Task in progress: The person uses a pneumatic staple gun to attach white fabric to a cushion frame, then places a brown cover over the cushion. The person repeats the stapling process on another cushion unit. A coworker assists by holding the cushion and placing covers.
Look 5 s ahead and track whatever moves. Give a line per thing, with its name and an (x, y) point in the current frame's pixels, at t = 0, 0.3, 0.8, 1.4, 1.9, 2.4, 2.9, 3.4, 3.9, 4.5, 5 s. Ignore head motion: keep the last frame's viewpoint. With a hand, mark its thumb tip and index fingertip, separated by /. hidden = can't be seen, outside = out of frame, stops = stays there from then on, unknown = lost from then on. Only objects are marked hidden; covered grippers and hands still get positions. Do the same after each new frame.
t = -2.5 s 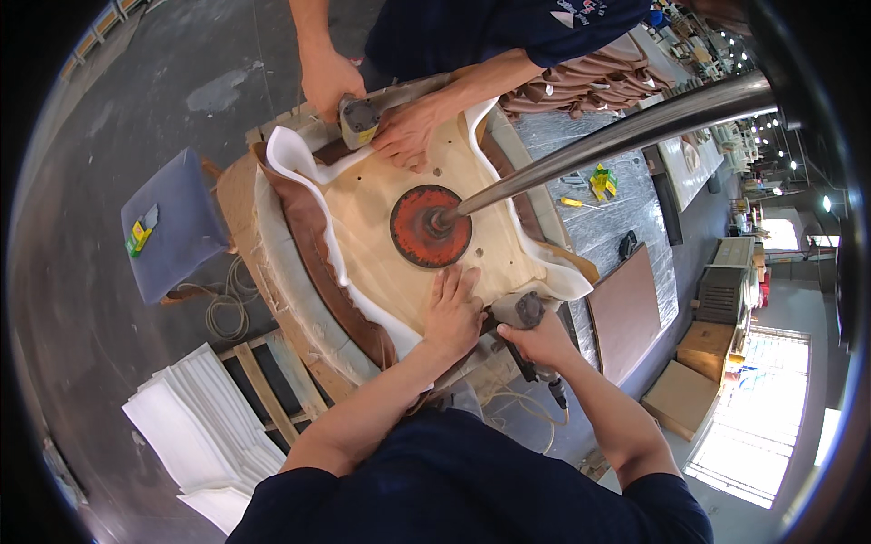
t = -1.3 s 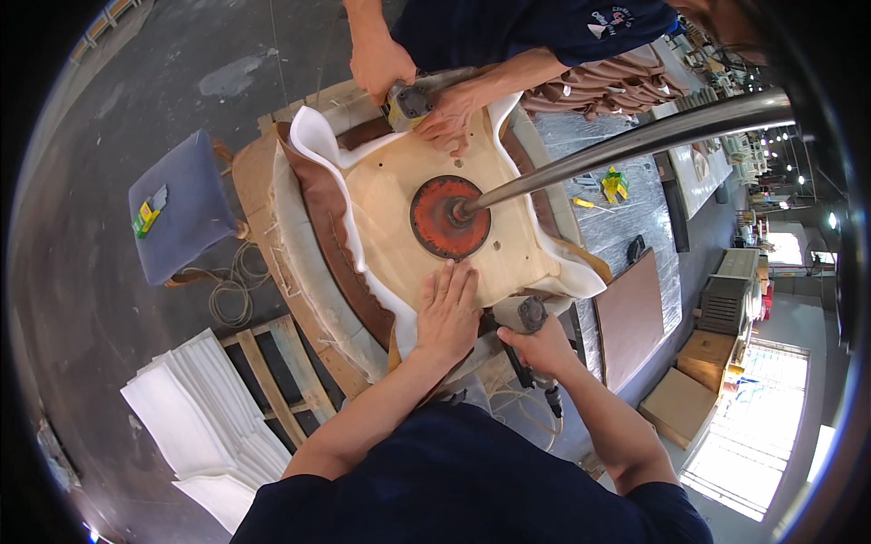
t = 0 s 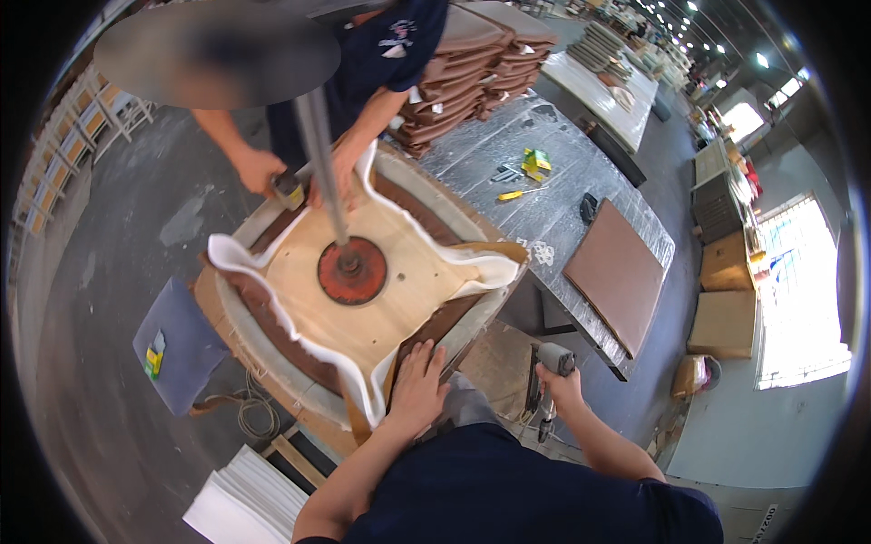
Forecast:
grey pneumatic staple gun: (548, 377) (560, 293) (548, 251) (539, 253) (545, 245) stops
brown seat cushion with plywood base: (357, 279) (363, 277) (367, 268) (353, 287) (356, 274) (354, 276) (354, 279) (357, 284) (355, 281) (358, 265) (376, 223)
left hand: (446, 385)/(441, 348) (457, 350)/(446, 322) (457, 333)/(436, 317) (460, 351)/(443, 327) (470, 332)/(458, 324) (461, 333)/(452, 333) (466, 334)/(456, 331) (468, 338)/(463, 330) (469, 339)/(466, 323) (459, 333)/(445, 308) (429, 340)/(404, 303)
right hand: (534, 363)/(540, 364) (552, 278)/(555, 281) (546, 230)/(544, 231) (548, 233)/(551, 236) (473, 216)/(476, 206) (471, 221)/(471, 217) (470, 221)/(472, 214) (528, 227)/(521, 227) (488, 248)/(495, 228) (474, 254)/(474, 253) (482, 164)/(477, 162)

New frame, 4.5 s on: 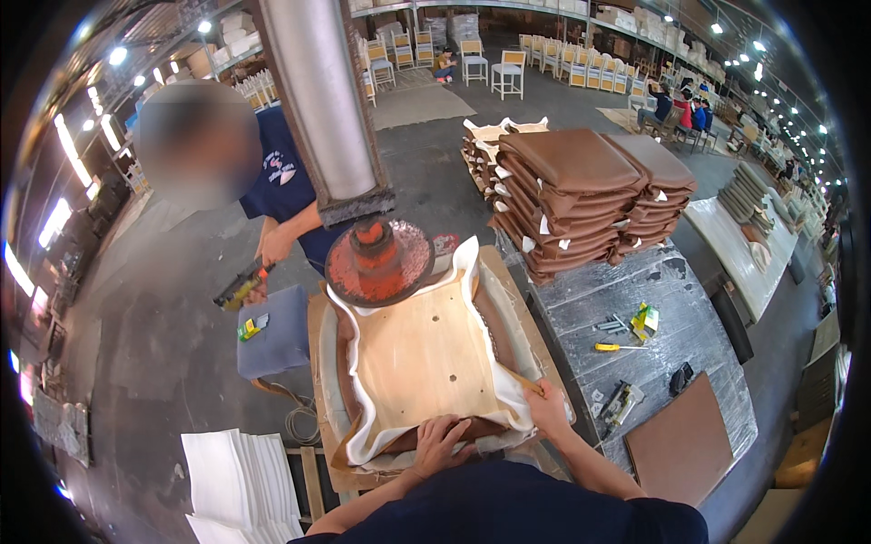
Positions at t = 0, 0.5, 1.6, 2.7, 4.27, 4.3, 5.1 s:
brown seat cushion with plywood base: (425, 356) (442, 331) (450, 332) (529, 345) (495, 382) (495, 381) (501, 378)
left hand: (475, 444)/(472, 418) (447, 436)/(439, 398) (367, 358)/(380, 370) (446, 292)/(461, 299) (466, 291)/(430, 277) (463, 291)/(428, 278) (465, 290)/(436, 274)
right hand: (524, 387)/(526, 387) (548, 311)/(545, 309) (498, 268)/(511, 282) (630, 341)/(611, 337) (572, 361)/(581, 350) stops

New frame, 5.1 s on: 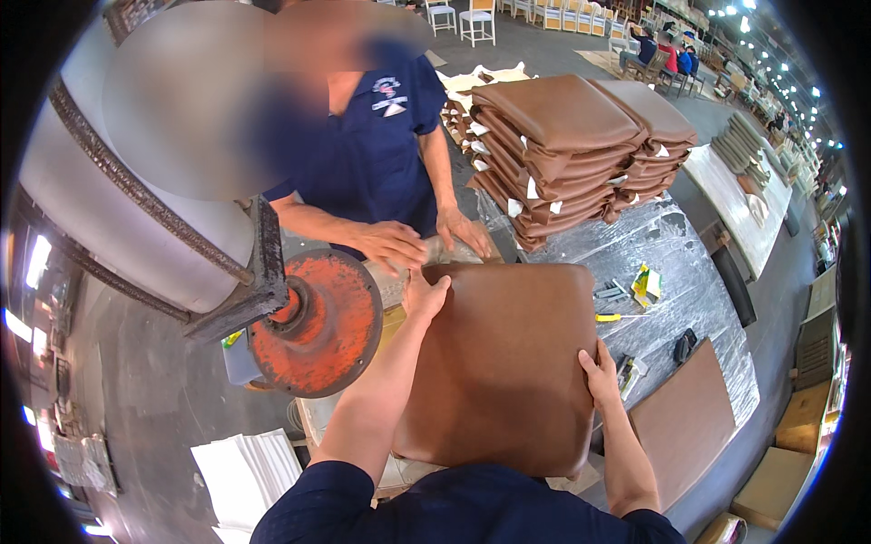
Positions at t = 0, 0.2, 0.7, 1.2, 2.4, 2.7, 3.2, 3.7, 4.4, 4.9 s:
brown seat cushion with plywood base: (498, 367) (495, 370) (471, 384) (476, 389) (415, 452) (402, 442) (388, 434) hidden hidden hidden
left hand: (450, 275)/(415, 256) (440, 292)/(424, 268) (401, 424)/(391, 405) (408, 430)/(394, 408) (419, 434)/(401, 409) (424, 435)/(405, 410) (424, 445)/(402, 420) (435, 477)/(440, 472) (443, 483)/(431, 442) (448, 488)/(414, 457)
right hand: (580, 349)/(588, 331) (581, 349)/(588, 332) (578, 349)/(582, 334) (578, 340)/(599, 321) (476, 317)/(477, 284) (439, 306)/(447, 275) (509, 327)/(517, 304) (615, 472)/(612, 472) (653, 420)/(651, 424) (668, 376)/(670, 382)

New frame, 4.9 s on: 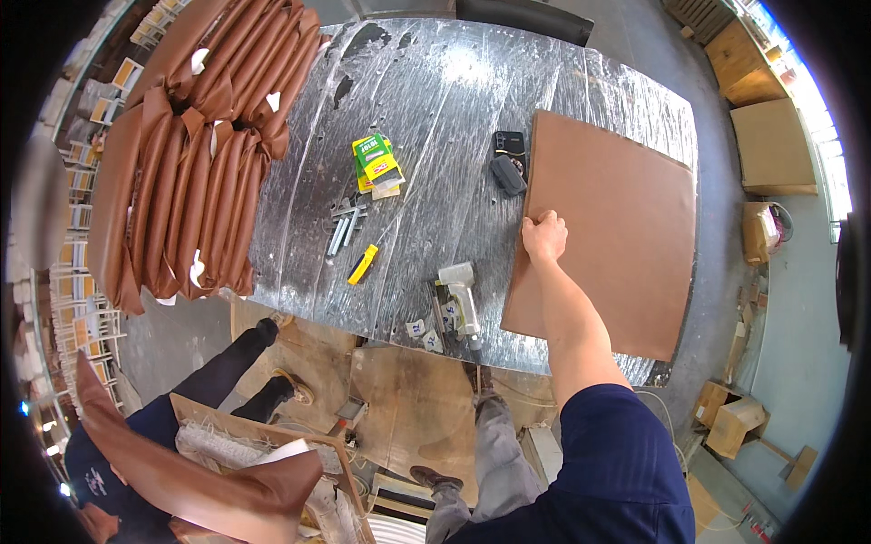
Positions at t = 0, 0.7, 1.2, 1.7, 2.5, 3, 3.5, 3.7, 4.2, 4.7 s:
brown leather cover sheet: (606, 234) (593, 214) (720, 307) (659, 470) outside hidden outside outside outside outside
padded square cushion mold: (272, 476) (272, 472) (276, 503) (281, 502) (276, 497) (275, 499) (273, 506) stops
left hand: outside outside/(331, 536) (338, 540)/(320, 533) (368, 535)/(336, 528) outside/(344, 541) outside outside outside outside outside
right hand: (528, 218)/(539, 219) (622, 206)/(620, 210) (774, 256)/(781, 248) unknown

